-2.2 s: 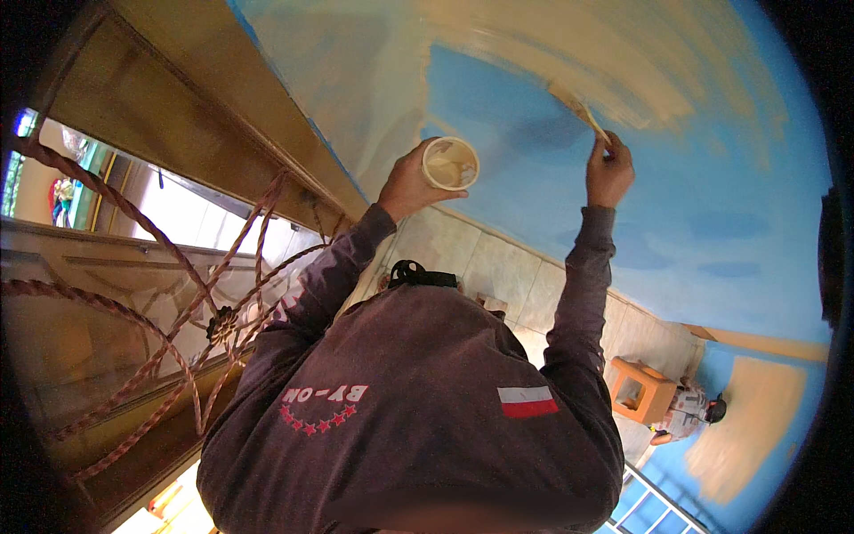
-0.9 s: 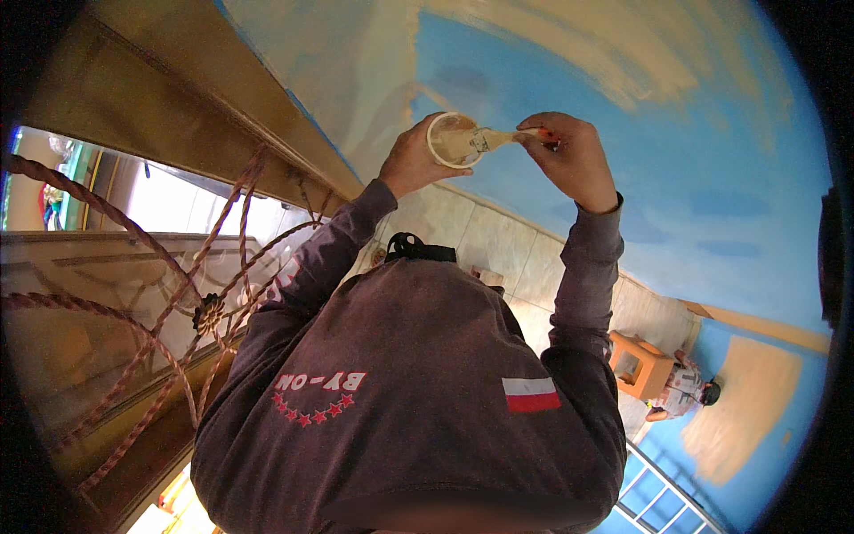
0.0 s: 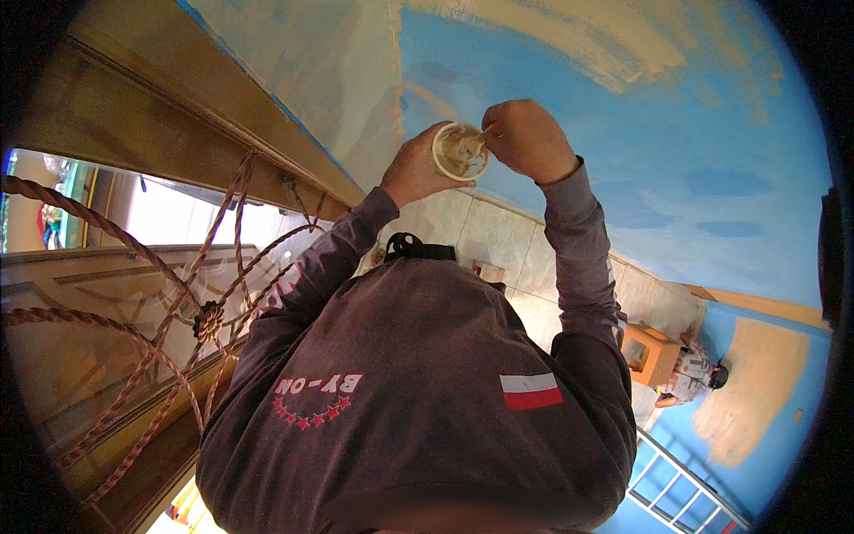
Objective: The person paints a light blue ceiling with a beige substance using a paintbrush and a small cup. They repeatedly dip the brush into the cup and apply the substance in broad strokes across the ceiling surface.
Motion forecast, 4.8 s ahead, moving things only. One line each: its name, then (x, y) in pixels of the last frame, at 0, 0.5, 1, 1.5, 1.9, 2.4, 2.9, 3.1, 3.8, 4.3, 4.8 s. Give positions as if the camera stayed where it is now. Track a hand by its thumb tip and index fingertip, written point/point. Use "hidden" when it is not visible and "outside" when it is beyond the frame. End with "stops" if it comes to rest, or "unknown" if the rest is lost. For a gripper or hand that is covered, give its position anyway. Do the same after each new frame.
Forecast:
small white plastic cup: (460, 151) (455, 143) (441, 89) (442, 44) (444, 32) (441, 46) (430, 85) (416, 86) (451, 92) (440, 108) (414, 120)
paintbrush with orange-tipped handle: (478, 139) (485, 131) (495, 99) (506, 40) (521, 24) (632, 85) (491, 15) (474, 1) (639, 86) (582, 81) (462, 19)
left hand: (471, 184)/(457, 128) (467, 173)/(452, 120) (466, 118)/(439, 75) (470, 70)/(437, 34) (473, 54)/(441, 23) (466, 70)/(432, 35) (453, 110)/(424, 69) (440, 110)/(410, 70) (469, 123)/(446, 78) (457, 137)/(433, 90) (434, 147)/(410, 104)
right hand: (491, 135)/(493, 129) (505, 130)/(510, 125) (524, 106)/(528, 105) (532, 56)/(537, 54) (543, 40)/(551, 35) (651, 113)/(656, 112) (517, 37)/(521, 26) (500, 19)/(505, 11) (656, 113)/(660, 112) (598, 115)/(598, 103) (490, 48)/(491, 37)

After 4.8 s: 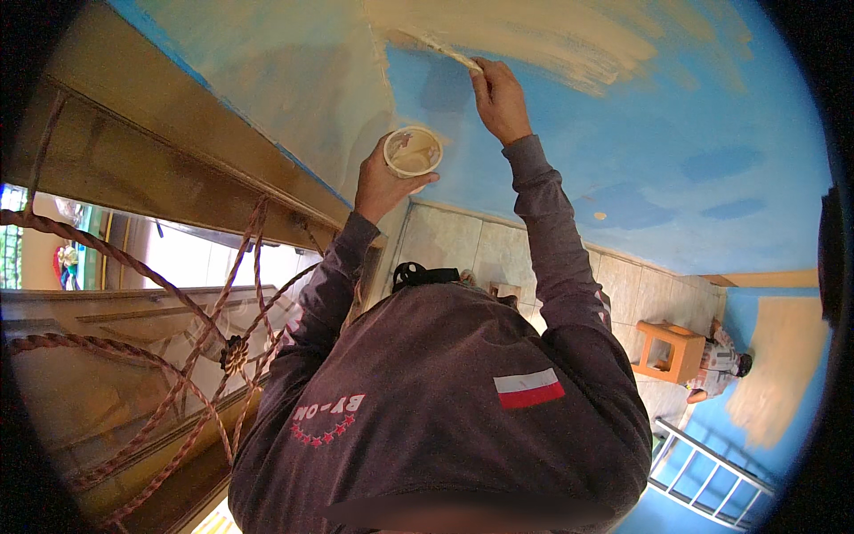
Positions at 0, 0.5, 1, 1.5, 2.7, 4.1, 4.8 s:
small white plastic cup: (412, 152) (405, 156) (403, 158) (404, 160) (420, 160) (414, 171) (446, 172)
paintbrush with orange-tipped handle: (443, 49) (422, 56) (446, 60) (507, 81) (543, 78) (453, 64) (605, 117)
left hand: (434, 176)/(407, 137) (427, 181)/(399, 142) (423, 182)/(395, 142) (427, 184)/(397, 143) (440, 186)/(415, 143) (432, 197)/(410, 153) (462, 201)/(444, 153)
right hand: (473, 73)/(473, 62) (444, 73)/(440, 62) (471, 74)/(470, 66) (533, 103)/(534, 95) (567, 99)/(571, 93) (478, 78)/(480, 70) (622, 145)/(623, 138)

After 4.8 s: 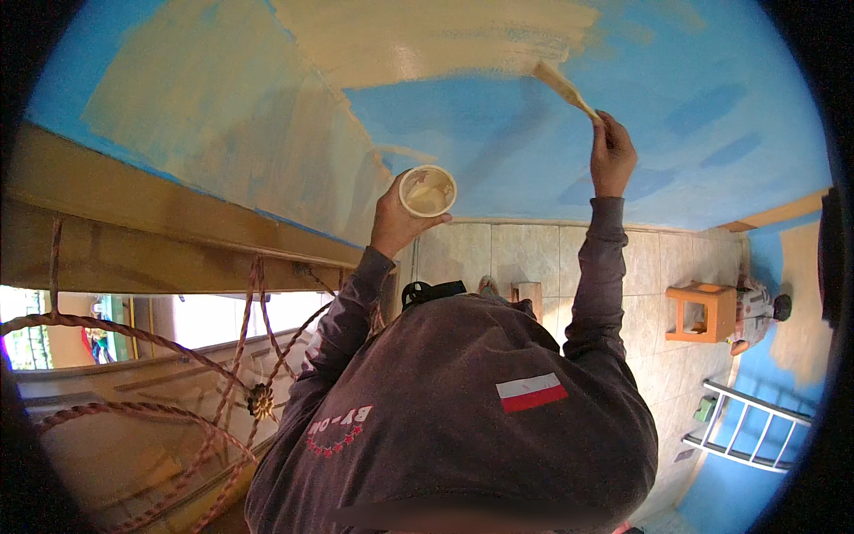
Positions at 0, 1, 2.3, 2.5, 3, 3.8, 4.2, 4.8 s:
paintbrush with orange-tipped handle: (571, 95) (546, 54) (552, 50) (600, 64) (529, 110) (490, 71) (495, 49) (620, 83)
right hand: (595, 119)/(595, 111) (580, 70)/(580, 63) (587, 66)/(588, 59) (630, 85)/(633, 77) (570, 129)/(558, 122) (520, 85)/(517, 90) (523, 60)/(527, 57) (638, 110)/(642, 110)

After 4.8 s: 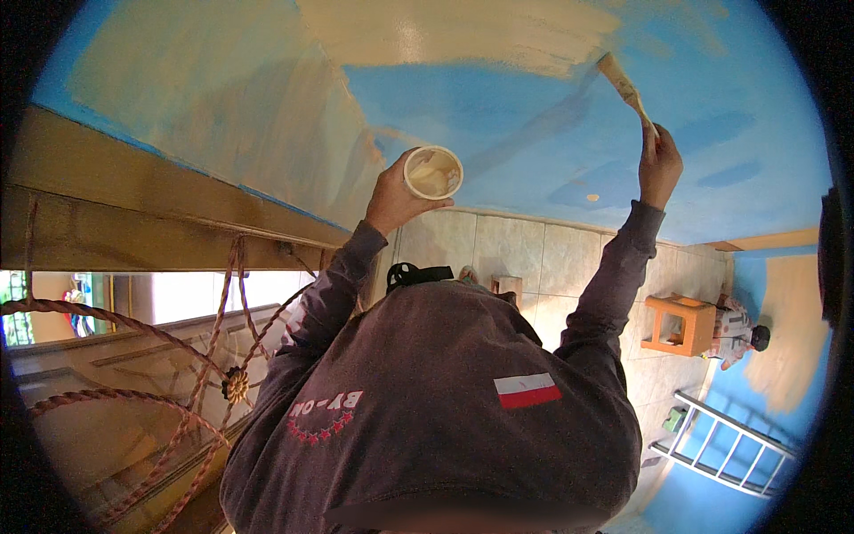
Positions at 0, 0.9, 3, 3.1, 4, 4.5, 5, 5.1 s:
small white plastic cup: (411, 181) (396, 194) (425, 190) (422, 192) (402, 193) (421, 192) stops
paintbrush with orange-tipped handle: (628, 93) (382, 89) (498, 123) (445, 113) (431, 86) (530, 105) (576, 133) (582, 138)
right hand: (644, 123)/(648, 123) (408, 100)/(409, 94) (519, 152)/(519, 143) (476, 132)/(474, 125) (458, 103)/(457, 96) (552, 128)/(554, 123) (588, 160)/(590, 155) (590, 167)/(592, 161)

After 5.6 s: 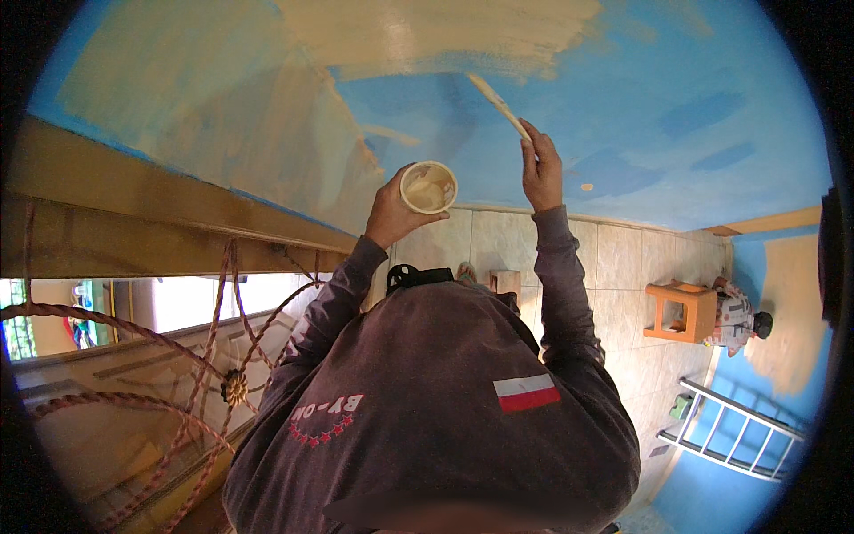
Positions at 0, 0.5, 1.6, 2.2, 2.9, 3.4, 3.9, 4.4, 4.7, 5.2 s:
small white plastic cup: (428, 187) (410, 189) (425, 182) (411, 191) (386, 193) (405, 187) (417, 191) (422, 188) stops
paintbrush with orange-tipped handle: (502, 107) (441, 80) (589, 112) (413, 98) (400, 87) (502, 97) (563, 123) (537, 168) (514, 175) (492, 177)
left hand: (446, 216)/(424, 168) (429, 214)/(406, 171) (441, 209)/(420, 163) (432, 217)/(404, 171) (409, 216)/(378, 174) (426, 214)/(399, 166) (434, 214)/(411, 170) (439, 215)/(415, 168) (442, 215)/(419, 171) (447, 213)/(425, 165)
right hand: (524, 139)/(522, 123) (469, 97)/(468, 83) (600, 138)/(606, 132) (439, 107)/(439, 97) (424, 99)/(423, 89) (528, 114)/(528, 105) (578, 142)/(581, 135) (554, 190)/(557, 185) (542, 189)/(540, 184) (537, 164)/(529, 164)

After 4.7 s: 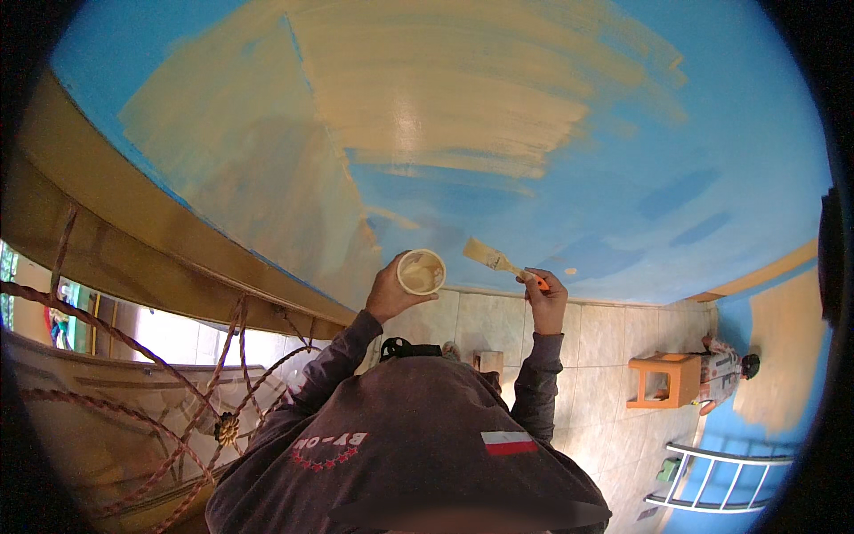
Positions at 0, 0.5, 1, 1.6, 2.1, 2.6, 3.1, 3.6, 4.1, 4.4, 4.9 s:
paintbrush with orange-tipped handle: (503, 263) (484, 265) (463, 253) (448, 262) (449, 263) (449, 259) (451, 263) (449, 265) (446, 268) (449, 263) (452, 259)
right hand: (528, 276)/(526, 271) (524, 254)/(518, 254) (487, 232)/(487, 233) (447, 248)/(455, 246) (450, 249)/(456, 247) (457, 246)/(463, 245) (464, 249)/(467, 249) (460, 250)/(464, 251) (452, 257)/(456, 254) (463, 252)/(466, 250) (477, 250)/(476, 250)

